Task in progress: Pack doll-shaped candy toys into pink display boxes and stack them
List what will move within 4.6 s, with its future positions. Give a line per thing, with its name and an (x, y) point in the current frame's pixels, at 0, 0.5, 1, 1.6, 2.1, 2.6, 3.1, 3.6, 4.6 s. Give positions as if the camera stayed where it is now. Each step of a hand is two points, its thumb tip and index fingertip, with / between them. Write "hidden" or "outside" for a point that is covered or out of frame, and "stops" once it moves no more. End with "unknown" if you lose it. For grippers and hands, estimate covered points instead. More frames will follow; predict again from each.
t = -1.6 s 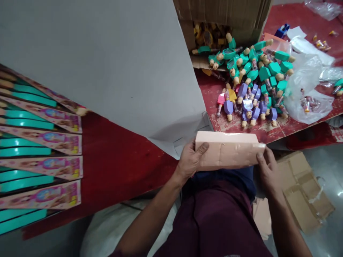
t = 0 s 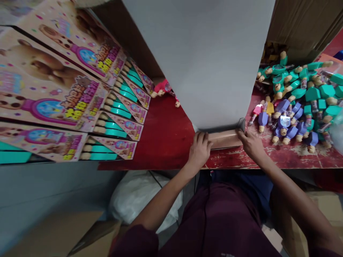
pinkish cardboard insert: (225, 140) (227, 143) (225, 143) (207, 138) (209, 135) (222, 132) stops
open display box with tall white lid: (214, 71) (221, 70) (232, 77) (172, 77) (175, 74) (229, 63) (226, 67) stops
red doll candy toy: (257, 111) (257, 111) (257, 111) (257, 111) (251, 117) (234, 122) (215, 127) (210, 122) (209, 120)
left hand: (210, 142)/(209, 133) (219, 140)/(218, 135) (223, 152)/(224, 140) (210, 147)/(204, 135) (214, 144)/(207, 133) (231, 144)/(232, 135) (230, 145)/(232, 137) (231, 144)/(232, 135) (203, 97)/(193, 90)
right hand: (245, 139)/(236, 131) (240, 139)/(239, 137) (229, 151)/(226, 143) (249, 128)/(248, 126) (250, 132)/(250, 127) unknown

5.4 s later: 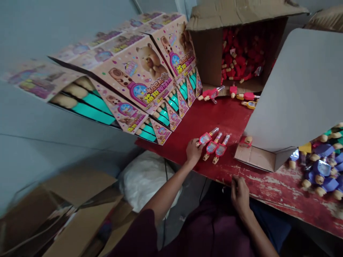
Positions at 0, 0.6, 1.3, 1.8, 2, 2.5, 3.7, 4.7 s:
open display box with tall white lid: (295, 100) (295, 100) (295, 100) (295, 100) (295, 100) (295, 100) (292, 102) (282, 108)
red doll candy toy: (205, 138) (235, 175) (247, 161) (240, 149) (241, 144) (242, 152) stops
red doll candy toy: (211, 148) (211, 148) (211, 148) (211, 148) (211, 148) (211, 147) (247, 169) (246, 169)
left hand: (202, 142)/(200, 139) (228, 176)/(234, 165) (247, 177)/(249, 166) (247, 177)/(249, 164) (247, 179)/(250, 166) (211, 148)/(207, 143) (236, 156)/(238, 151) (236, 157)/(237, 151)
right hand: (234, 182)/(231, 178) (235, 177)/(234, 163) (248, 164)/(247, 154) (241, 153)/(251, 150) (241, 148)/(249, 150) (246, 169)/(248, 166) (247, 175)/(247, 162) (247, 175)/(245, 164)

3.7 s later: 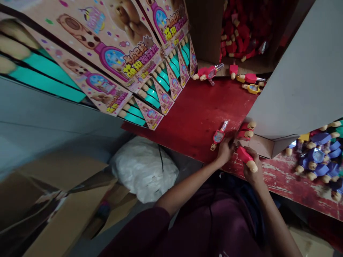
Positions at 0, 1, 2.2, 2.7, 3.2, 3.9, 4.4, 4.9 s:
open display box with tall white lid: (300, 86) (289, 92) (309, 76) (260, 79) (308, 62) stops
red doll candy toy: (245, 156) (244, 156) (239, 146) stops
yellow doll candy toy: (304, 138) (304, 138) (304, 138) (304, 138) (310, 168) (276, 162) (248, 150) (244, 138)
left hand: (234, 143)/(236, 138) (234, 144)/(235, 138) (235, 144)/(233, 142) (225, 154)/(219, 150) (285, 188)/(277, 178) (241, 163)/(243, 149) (238, 141)/(239, 125) (236, 141)/(236, 126)
right hand: (244, 161)/(245, 149) (244, 161)/(243, 152) (254, 154)/(259, 147) (298, 149)/(299, 146) (297, 186)/(289, 178) (272, 165)/(272, 160) (252, 154)/(247, 147) (241, 144)/(242, 136)

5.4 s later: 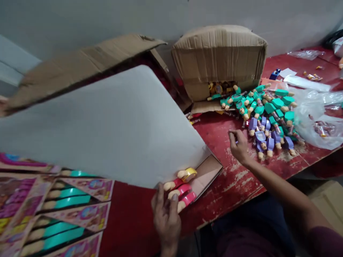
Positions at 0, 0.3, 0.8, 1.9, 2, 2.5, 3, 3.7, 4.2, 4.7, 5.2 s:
yellow doll candy toy: hidden hidden (225, 129) (208, 173) (209, 173) (195, 171) (197, 167) stops
yellow doll candy toy: hidden hidden hidden hidden hidden hidden hidden (244, 140) (241, 184) (213, 178) (214, 172)
left hand: (173, 195)/(160, 184) (174, 194)/(164, 182) (178, 189)/(166, 178) (181, 179)/(172, 165) (181, 179)/(172, 165) (180, 180)/(174, 166) (180, 179)/(175, 166) (198, 193)/(189, 181) (240, 197)/(234, 178) (175, 188)/(156, 178) (178, 178)/(167, 165)
right hand: (228, 136)/(226, 134) (226, 119)/(224, 119) (233, 141)/(231, 139) (209, 176)/(204, 171) (208, 175)/(202, 171) (201, 176)/(198, 171) (242, 124)/(240, 124) (251, 155)/(249, 153) (247, 194)/(245, 180) (213, 182)/(211, 174) (213, 178)/(212, 171)

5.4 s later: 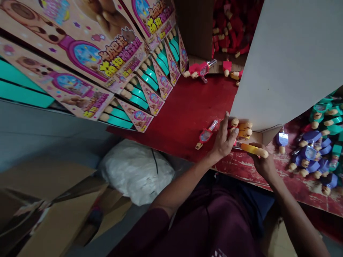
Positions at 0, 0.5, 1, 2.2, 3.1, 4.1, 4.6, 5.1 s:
open display box with tall white lid: (284, 68) (284, 68) (284, 68) (284, 68) (294, 68) (302, 79) stops
red doll candy toy: (205, 135) (205, 135) (205, 135) (193, 171) (263, 139) (261, 134) stops
red doll candy toy: (203, 68) (203, 68) (203, 68) (203, 68) (203, 68) (202, 68) (210, 88) (211, 132)
red doll candy toy: (194, 69) (194, 69) (194, 69) (194, 69) (194, 69) (194, 69) (202, 83) (217, 107)
yellow doll candy toy: (251, 148) (246, 144) (244, 144) (246, 147) stops
left hand: (236, 130)/(231, 112) (237, 130)/(231, 112) (238, 130)/(231, 112) (196, 172)/(199, 164) (241, 112)/(233, 122) (211, 80)/(202, 70) (215, 92)/(210, 81) (212, 134)/(212, 126)
right hand: (249, 151)/(250, 146) (248, 147)/(246, 143) (244, 146)/(244, 143) (204, 178)/(199, 160) (263, 141)/(264, 136) (261, 149)/(265, 145) (247, 172)/(250, 169) (235, 178)/(231, 170)

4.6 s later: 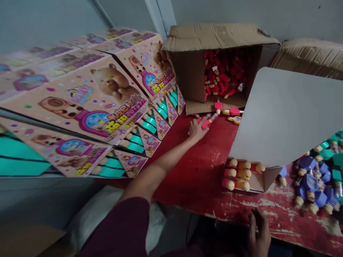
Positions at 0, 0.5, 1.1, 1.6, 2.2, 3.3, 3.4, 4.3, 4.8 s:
red doll candy toy: (205, 124) (208, 171) (252, 229) (282, 189) (300, 213) (274, 188) (266, 187) (257, 182) (257, 182)
red doll candy toy: (197, 122) (212, 143) (212, 143) (212, 143) (212, 143) (212, 143) (212, 143) (195, 187) (208, 167)
left hand: (209, 128)/(205, 119) (209, 173)/(209, 163) (235, 241)/(241, 212) (256, 181)/(258, 170) (280, 230)/(278, 213) (222, 198)/(221, 183) (212, 176)/(207, 164) (192, 184)/(189, 179) (206, 153)/(204, 159)
right hand: (252, 216)/(255, 210) (238, 232)/(232, 221) (247, 232)/(245, 216) (277, 192)/(274, 187) (304, 220)/(295, 214) (271, 192)/(273, 186) (265, 191)/(266, 184) (244, 225)/(242, 215) (282, 195)/(283, 187)

